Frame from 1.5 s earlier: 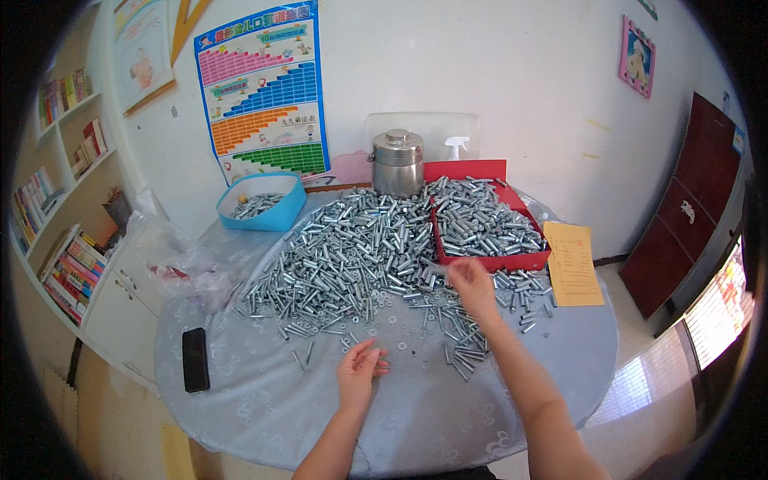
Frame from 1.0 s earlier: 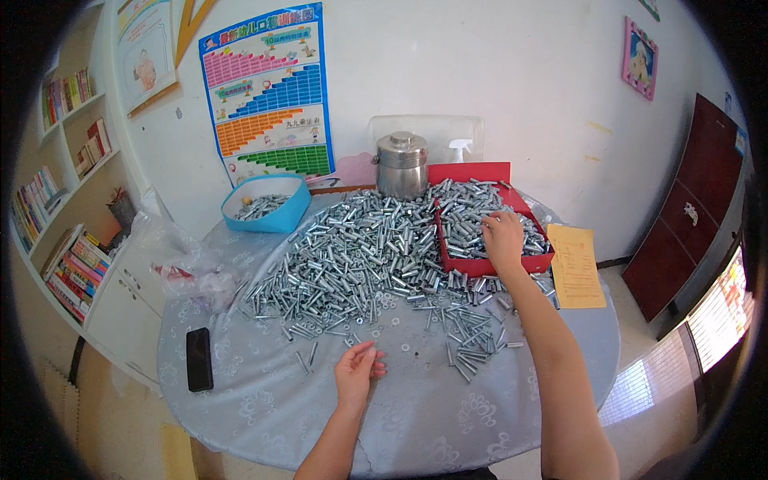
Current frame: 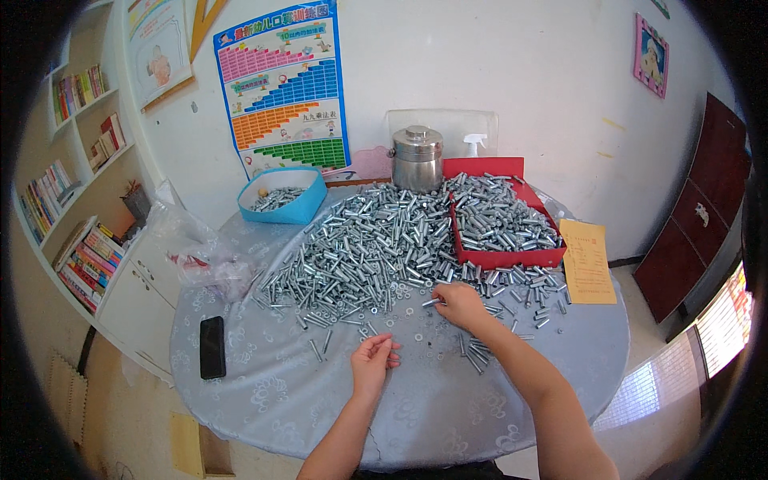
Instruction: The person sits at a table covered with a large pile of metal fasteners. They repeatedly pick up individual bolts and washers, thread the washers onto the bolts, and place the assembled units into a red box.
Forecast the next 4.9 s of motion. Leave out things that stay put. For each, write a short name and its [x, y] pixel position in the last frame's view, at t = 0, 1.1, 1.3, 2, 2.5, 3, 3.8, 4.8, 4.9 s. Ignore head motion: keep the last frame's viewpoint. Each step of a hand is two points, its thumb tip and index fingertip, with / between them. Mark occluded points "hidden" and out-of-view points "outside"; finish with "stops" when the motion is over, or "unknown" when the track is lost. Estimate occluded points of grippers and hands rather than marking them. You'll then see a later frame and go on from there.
metal sleeve: [431, 302] [427, 318] [425, 318] [406, 339] [399, 338] [410, 343] stops
left hand: [388, 342]/[391, 336] [403, 352]/[403, 349] [407, 353]/[407, 350] [396, 347]/[400, 342] [391, 345]/[393, 342] [400, 349]/[403, 347] stops
right hand: [437, 305]/[439, 297] [428, 328]/[422, 321] [427, 329]/[418, 325] [413, 354]/[410, 344] [424, 340]/[424, 332] [423, 333]/[418, 329] [434, 358]/[434, 350] [433, 324]/[432, 315] [433, 326]/[434, 319]

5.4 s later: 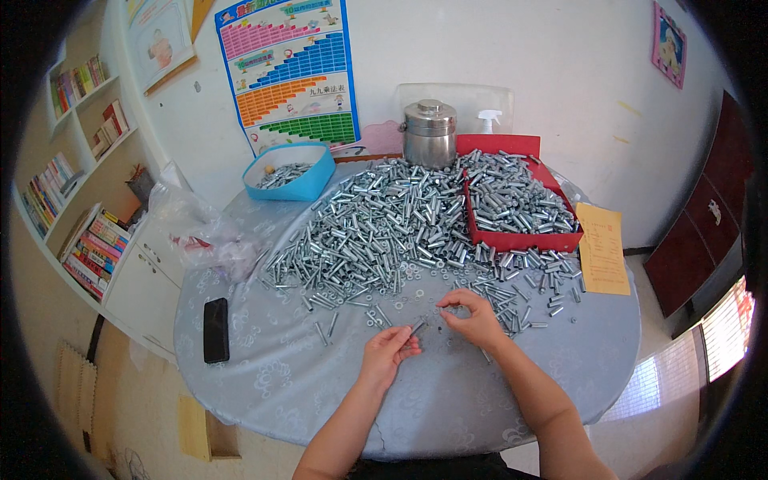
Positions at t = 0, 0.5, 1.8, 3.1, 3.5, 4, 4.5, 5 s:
steel bolt: [418, 326] [420, 328] [422, 335] [413, 329] [421, 327] [548, 194] hidden hidden
metal sleeve: [418, 326] [420, 328] [422, 335] [413, 329] [421, 327] [548, 194] hidden hidden
small hex nut: [439, 308] [429, 320] [434, 331] [424, 324] [430, 324] hidden hidden hidden
left hand: [403, 330]/[410, 329] [407, 332]/[412, 333] [408, 333]/[414, 333] [398, 329]/[403, 328] [410, 333]/[411, 326] [398, 326]/[397, 314] [396, 327]/[397, 318] [401, 328]/[403, 322]
right hand: [443, 317]/[441, 306] [438, 325]/[432, 315] [439, 316]/[443, 330] [438, 315]/[428, 319] [432, 324]/[426, 321] [543, 198]/[550, 195] [524, 241]/[522, 234] [483, 288]/[487, 280]

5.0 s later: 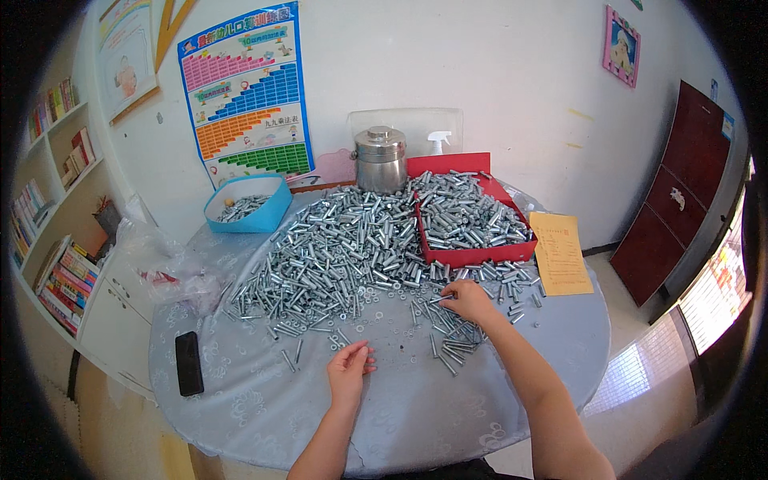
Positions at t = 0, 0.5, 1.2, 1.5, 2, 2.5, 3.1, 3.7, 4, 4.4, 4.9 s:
steel bolt: hidden [443, 303] [405, 333] [380, 345] [386, 353] [368, 343] [360, 338] [359, 337] [359, 338] [360, 338] [368, 343]
metal sleeve: [445, 296] [449, 301] [424, 326] [403, 339] [399, 348] [369, 341] [360, 338] [359, 337] [359, 338] [360, 338] [368, 343]
left hand: [365, 350]/[366, 343] [367, 351]/[370, 344] [382, 354]/[379, 343] [370, 353]/[370, 347] [376, 354]/[379, 351] [358, 347]/[362, 345] [350, 345]/[352, 341] [349, 344]/[350, 341] [349, 345]/[351, 341] [350, 345]/[352, 342] [357, 347]/[362, 346]
right hand: [442, 304]/[446, 296] [442, 309]/[443, 300] [415, 336]/[413, 327] [401, 345]/[398, 333] [400, 356]/[396, 346] [392, 327]/[392, 318] [379, 324]/[381, 311] [390, 324]/[394, 318] [389, 325]/[392, 314] [385, 324]/[384, 320] [384, 332]/[382, 331]

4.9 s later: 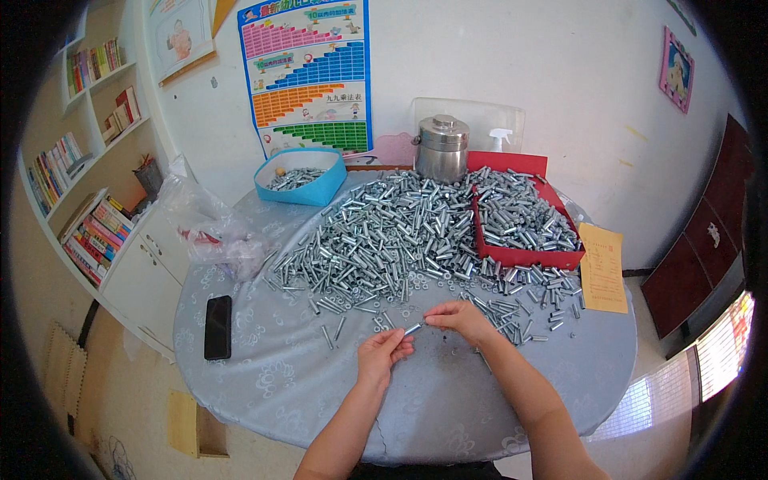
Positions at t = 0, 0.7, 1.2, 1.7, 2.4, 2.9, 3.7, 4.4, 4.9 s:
steel bolt: [412, 329] [393, 318] [392, 319] [407, 328] [414, 327] [417, 330] [415, 331] [565, 226] [574, 229]
metal sleeve: [412, 329] [393, 318] [392, 319] [407, 328] [414, 327] [416, 331] [415, 331] [565, 226] [574, 229]
small hex nut: hidden hidden hidden [425, 290] [425, 321] [429, 326] [424, 328] hidden hidden
left hand: [400, 332]/[404, 331] [381, 324]/[386, 324] [379, 324]/[386, 322] [393, 327]/[402, 325] [399, 330]/[403, 331] [402, 332]/[406, 331] [401, 334]/[403, 331] [400, 331]/[400, 322] [396, 330]/[397, 322]
right hand: [429, 321]/[426, 319] [437, 302]/[435, 296] [456, 291]/[453, 288] [426, 291]/[433, 284] [433, 328]/[430, 318] [442, 315]/[440, 330] [430, 326]/[421, 326] [567, 231]/[570, 229] [573, 238]/[572, 231]

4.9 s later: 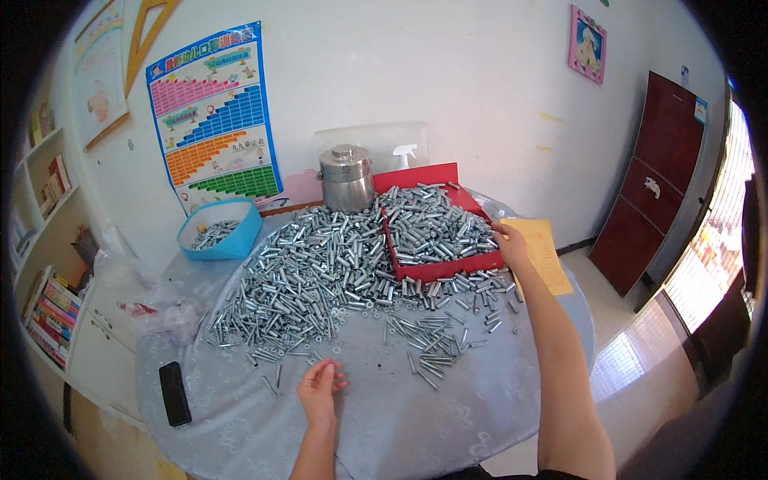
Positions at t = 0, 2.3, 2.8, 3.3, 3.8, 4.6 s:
steel bolt: hidden [376, 366] [376, 376] [380, 385] [380, 385] [363, 369]
metal sleeve: hidden [412, 347] [396, 370] [387, 383] [391, 383] [364, 368]
left hand: [331, 367]/[331, 360] [372, 379]/[367, 376] [366, 386]/[364, 383] [376, 388]/[378, 381] [377, 387]/[378, 381] [354, 375]/[355, 370]
right hand: [496, 237]/[494, 229] [414, 354]/[409, 345] [403, 374]/[394, 365] [395, 387]/[388, 379] [395, 385]/[389, 375] [408, 309]/[408, 306]

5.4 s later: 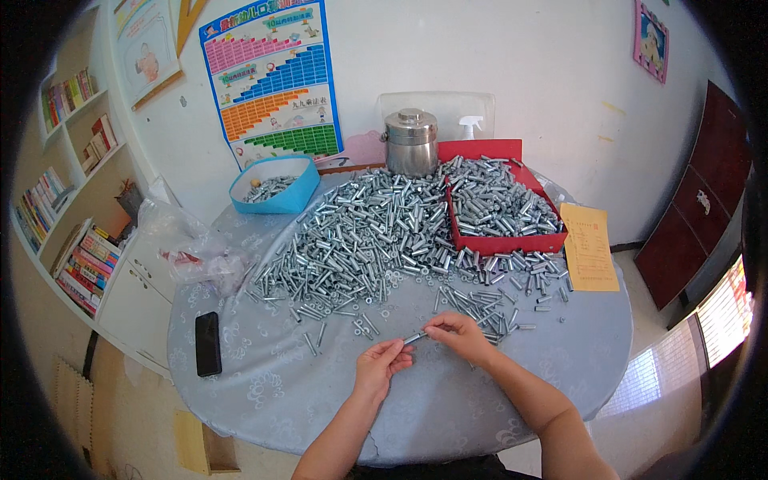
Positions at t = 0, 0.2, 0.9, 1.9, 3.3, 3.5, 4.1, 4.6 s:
steel bolt: [413, 338] [410, 338] [407, 338] [405, 334] [414, 339] [409, 338] [411, 338] [479, 262]
metal sleeve: [413, 338] [410, 338] [407, 338] [405, 334] [413, 340] [408, 338] [409, 338] [479, 262]
small hex nut: hidden hidden hidden [434, 320] [425, 335] [421, 334] [421, 335] hidden
right hand: [429, 334]/[426, 326] [427, 344]/[424, 332] [439, 336]/[440, 328] [439, 325]/[438, 317] [434, 327]/[434, 331] [433, 330]/[430, 337] [435, 327]/[425, 330] [485, 268]/[483, 264]

